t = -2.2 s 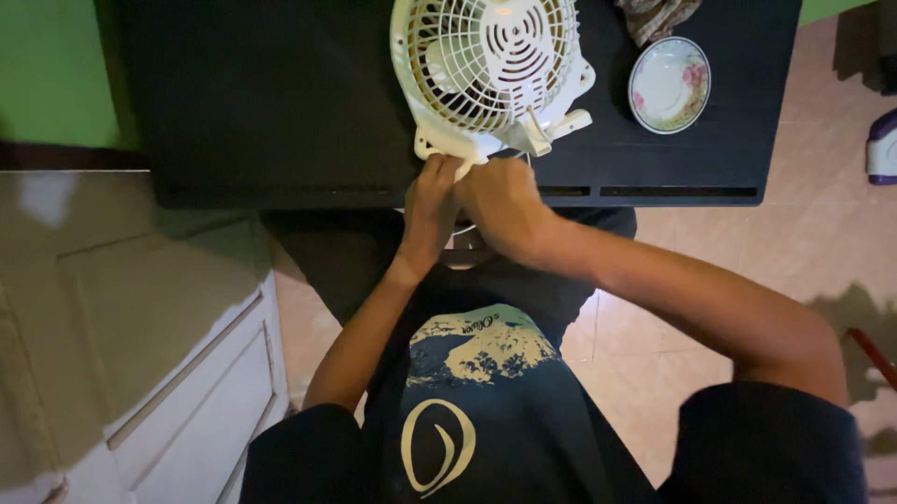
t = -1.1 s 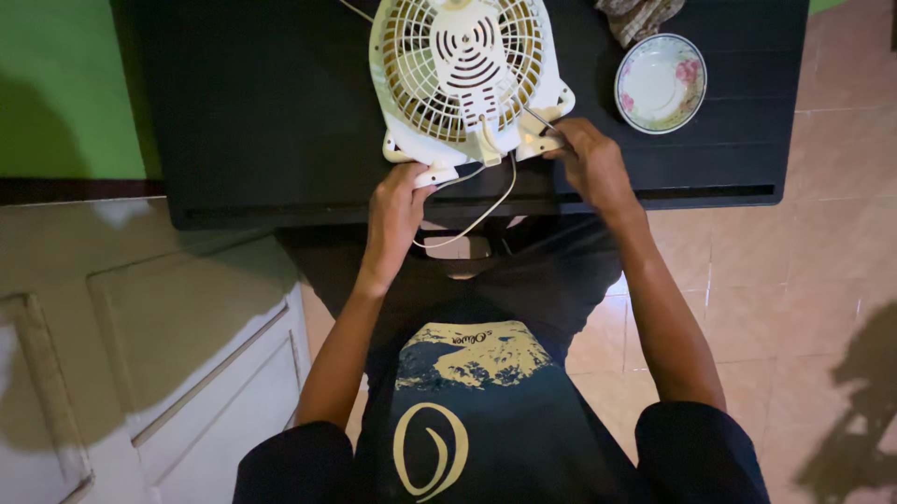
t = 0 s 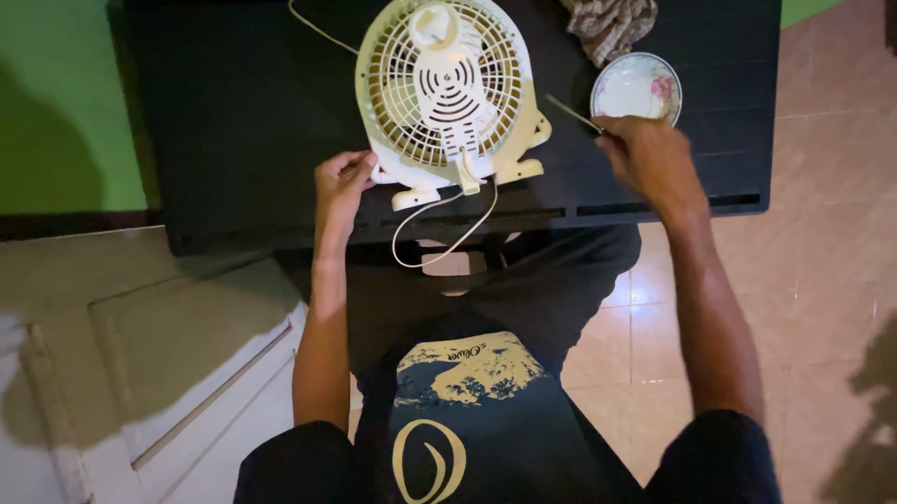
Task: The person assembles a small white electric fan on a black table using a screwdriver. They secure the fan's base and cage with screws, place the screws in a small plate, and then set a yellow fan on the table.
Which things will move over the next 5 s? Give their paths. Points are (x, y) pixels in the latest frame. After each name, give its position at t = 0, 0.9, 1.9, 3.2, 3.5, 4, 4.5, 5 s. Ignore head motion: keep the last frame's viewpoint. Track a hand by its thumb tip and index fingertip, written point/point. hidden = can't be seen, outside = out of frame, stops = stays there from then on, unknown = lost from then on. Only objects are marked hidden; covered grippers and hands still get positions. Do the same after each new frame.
small yellow and white electric fan: (447, 92) (445, 87) (446, 91) (454, 89) (450, 68) (468, 61) (461, 58) (435, 22)
orange-handled screwdriver: (589, 123) (577, 130) (550, 113) (549, 160) (522, 181) (551, 167) (663, 96) (665, 109)
left hand: (372, 157)/(375, 154) (374, 148)/(374, 138) (420, 164)/(373, 119) (433, 167)/(366, 101) (529, 28)/outside (521, 107)/outside (552, 57)/(550, 14) (498, 69)/outside
right hand: (600, 140)/(600, 122) (606, 138)/(589, 126) (576, 123)/(577, 124) (529, 180)/(536, 160) (492, 185)/(507, 171) (553, 180)/(547, 176) (660, 116)/(668, 97) (501, 163)/(532, 134)

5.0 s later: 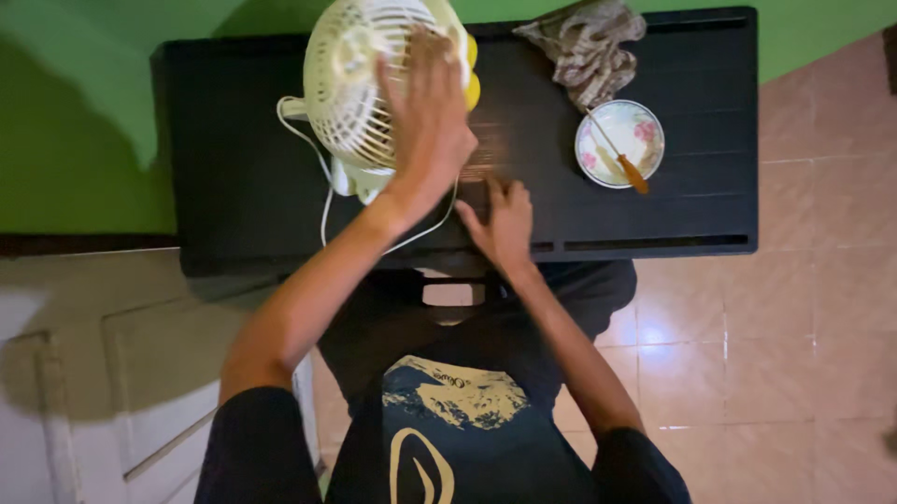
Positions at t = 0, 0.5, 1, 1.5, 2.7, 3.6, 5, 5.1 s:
small yellow and white electric fan: (381, 84) (304, 109) (244, 143) (299, 146) (361, 85) (376, 92) (386, 95) (386, 95)
orange-handled screwdriver: (618, 154) (618, 154) (618, 154) (618, 154) hidden (617, 171) (611, 202) (611, 202)
crumpled brown patterned cloth: (589, 49) (589, 49) (589, 49) (589, 49) (578, 38) (655, 79) stops
left hand: (445, 122)/(445, 44) (343, 110)/(308, 49) (296, 203)/(318, 166) (364, 126)/(297, 66) (402, 104)/(373, 26) (374, 115)/(302, 33) (307, 146)/(276, 108) (302, 185)/(308, 149)
right hand: (460, 206)/(490, 179) (479, 195)/(469, 187) (324, 128)/(342, 110) outside (546, 65)/(553, 32) (661, 166)/(662, 168) (651, 192)/(654, 185) (586, 197)/(578, 185)

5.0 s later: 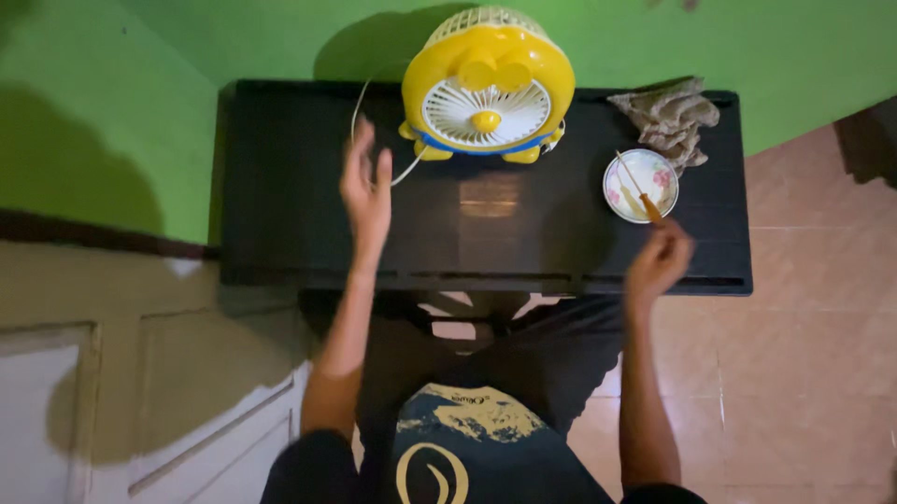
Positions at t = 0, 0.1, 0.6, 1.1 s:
left hand: (387, 157)/(368, 127) (375, 190)/(379, 167) (334, 227)/(392, 183) (335, 233)/(394, 181)
right hand: (660, 232)/(663, 228) (605, 230)/(598, 221) (629, 210)/(578, 171) (645, 219)/(598, 175)

